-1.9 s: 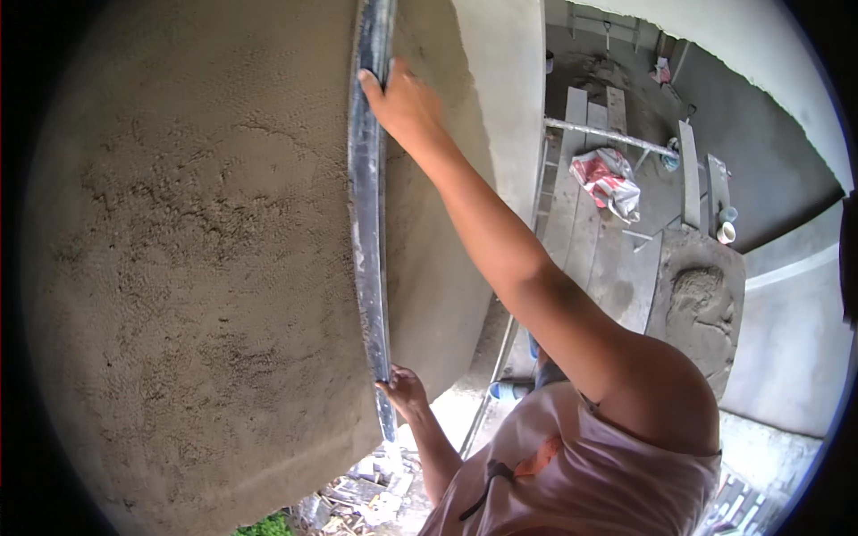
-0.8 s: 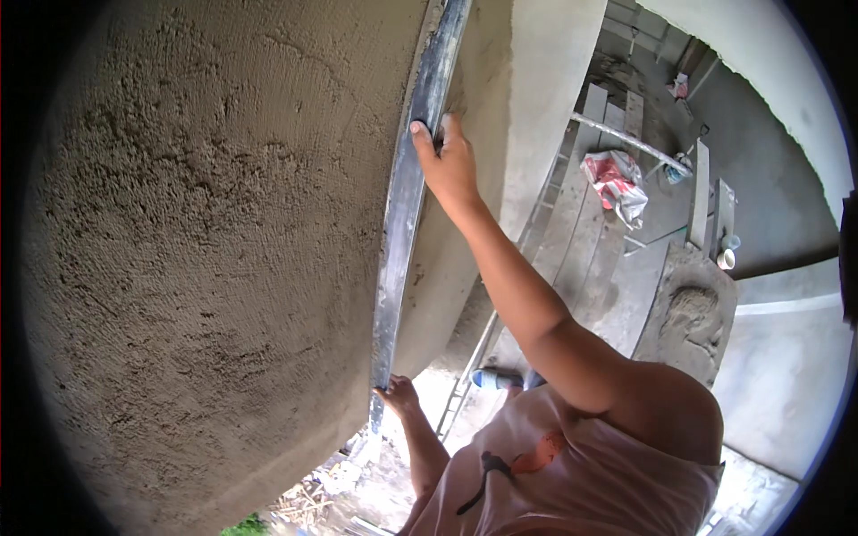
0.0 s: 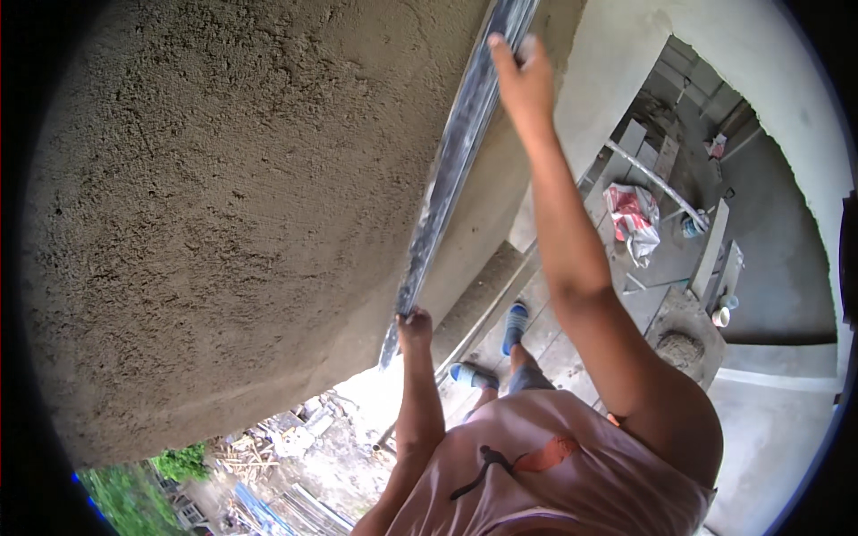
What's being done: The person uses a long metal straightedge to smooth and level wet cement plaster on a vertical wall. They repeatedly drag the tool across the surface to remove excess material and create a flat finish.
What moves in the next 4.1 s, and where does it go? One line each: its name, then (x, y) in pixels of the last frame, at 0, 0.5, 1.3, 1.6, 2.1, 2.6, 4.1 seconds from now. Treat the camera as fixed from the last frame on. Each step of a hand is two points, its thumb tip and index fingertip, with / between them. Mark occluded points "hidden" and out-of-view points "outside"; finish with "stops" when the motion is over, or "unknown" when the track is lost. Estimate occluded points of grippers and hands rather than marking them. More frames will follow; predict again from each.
long metal straightedge: (454, 154) (448, 111) (471, 125) (474, 150) (472, 157) (478, 111) (492, 160)
left hand: (395, 312)/(405, 306) (395, 278)/(405, 272) (386, 319)/(396, 316) (387, 326)/(395, 326) (394, 325)/(396, 324) (396, 301)/(407, 296) (401, 317)/(413, 313)
right hand: (492, 44)/(514, 52) outside (483, 96)/(496, 102) (477, 132)/(488, 136) (466, 158)/(478, 164) (494, 89)/(507, 99) (489, 159)/(498, 166)

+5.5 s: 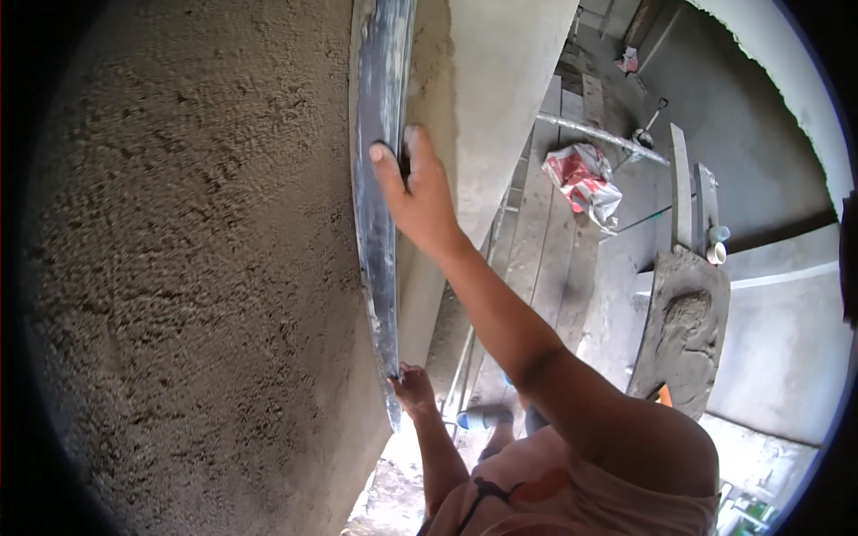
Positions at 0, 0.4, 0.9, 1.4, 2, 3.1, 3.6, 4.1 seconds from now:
long metal straightedge: (377, 188) (406, 190) (414, 203) (487, 214) (567, 229) hidden hidden hidden
left hand: (385, 377)/(397, 367) (393, 375)/(406, 366) (397, 366)/(405, 361) (431, 378)/(435, 374) (455, 415)/(457, 400) (471, 479)/(471, 474) (490, 475)/(489, 471) (503, 467)/(509, 467)
right hand: (378, 154)/(397, 145) (402, 197)/(416, 193) (408, 227)/(423, 221) (477, 258)/(489, 246) (655, 95)/(656, 126) unknown

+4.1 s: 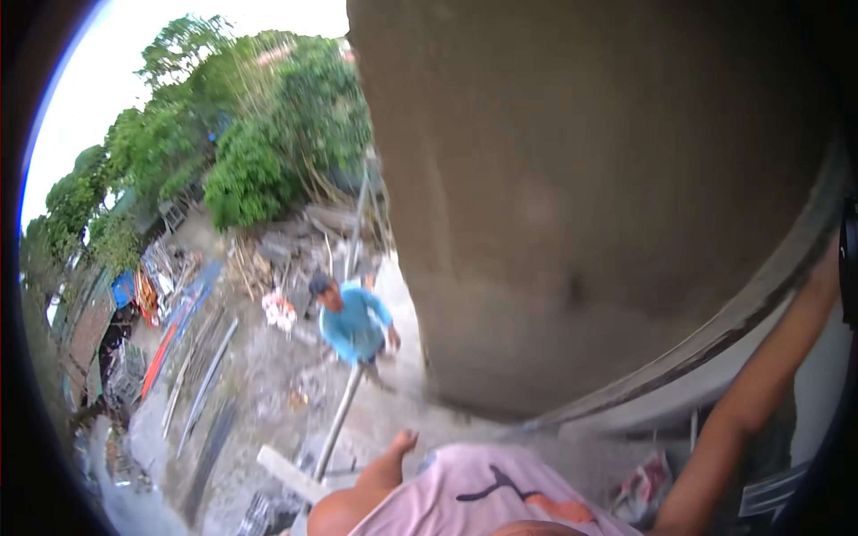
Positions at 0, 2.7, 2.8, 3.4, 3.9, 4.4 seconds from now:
long metal straightedge: (764, 295) (396, 241) (408, 228) (413, 184) (431, 221) (396, 206)
left hand: (419, 432)/(412, 440) (393, 497)/(393, 502) (390, 497)/(390, 501) (374, 465)/(374, 466) (377, 454)/(373, 454) (382, 449)/(377, 449)

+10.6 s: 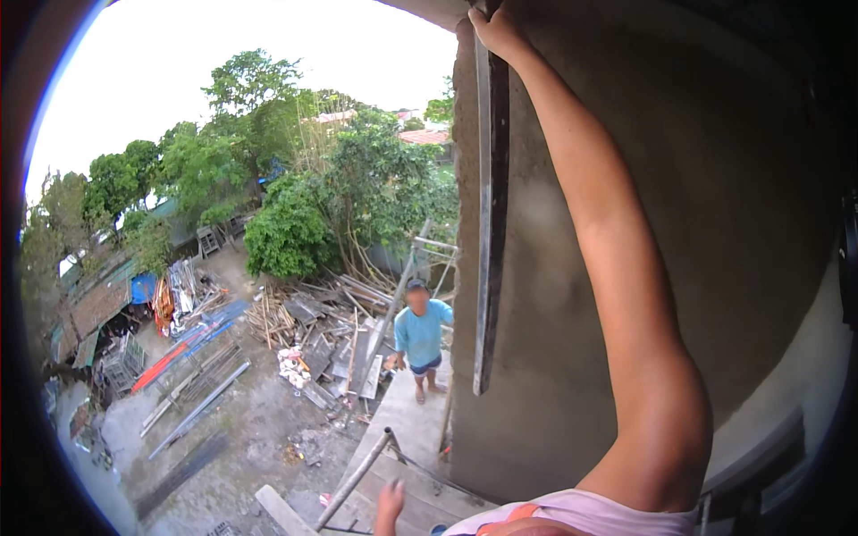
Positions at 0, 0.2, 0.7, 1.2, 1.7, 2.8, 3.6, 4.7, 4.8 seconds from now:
long metal straightedge: (492, 161) (480, 169) (485, 155) (509, 184) (494, 163) (426, 197) (398, 202) (379, 158) (386, 152)
left hand: (414, 471)/(407, 465) (468, 410)/(447, 394) (496, 344)/(469, 328) (510, 399)/(504, 377) (504, 410)/(500, 378) (452, 122)/(487, 100) (457, 245)/(467, 216) (426, 174)/(446, 144) (436, 132)/(435, 102)
right hand: (466, 3)/outside (464, 14)/(489, 21) (459, 30)/(507, 11) (538, 317)/(534, 295) (499, 428)/(501, 407) (461, 440)/(471, 429) (459, 450)/(468, 438) (420, 403)/(431, 388) (419, 393)/(430, 379)

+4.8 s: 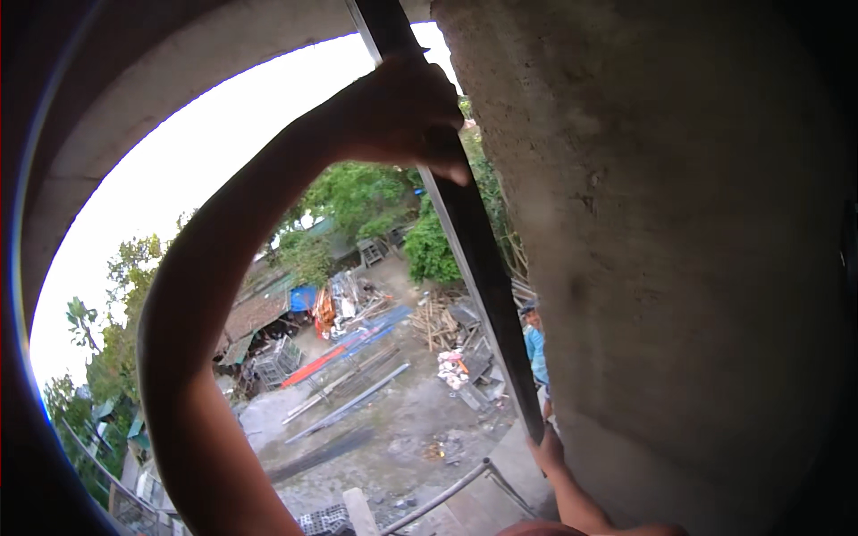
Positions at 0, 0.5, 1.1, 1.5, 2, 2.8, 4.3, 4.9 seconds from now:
long metal straightedge: (453, 188) (462, 179) (468, 181) (468, 165) (499, 181) (639, 247) (599, 448) (572, 495)
left hand: (449, 174)/(445, 128) (428, 17)/outside outside outside (387, 107)/(373, 52) (455, 434)/(449, 403) outside/(585, 527) outside/(556, 525)
right hand: (524, 439)/(542, 425) (526, 425)/(544, 408) (526, 382)/(544, 361) (520, 351)/(540, 327) (518, 312)/(536, 286) (618, 430)/(612, 388) outside/(599, 508) outside/(585, 524)

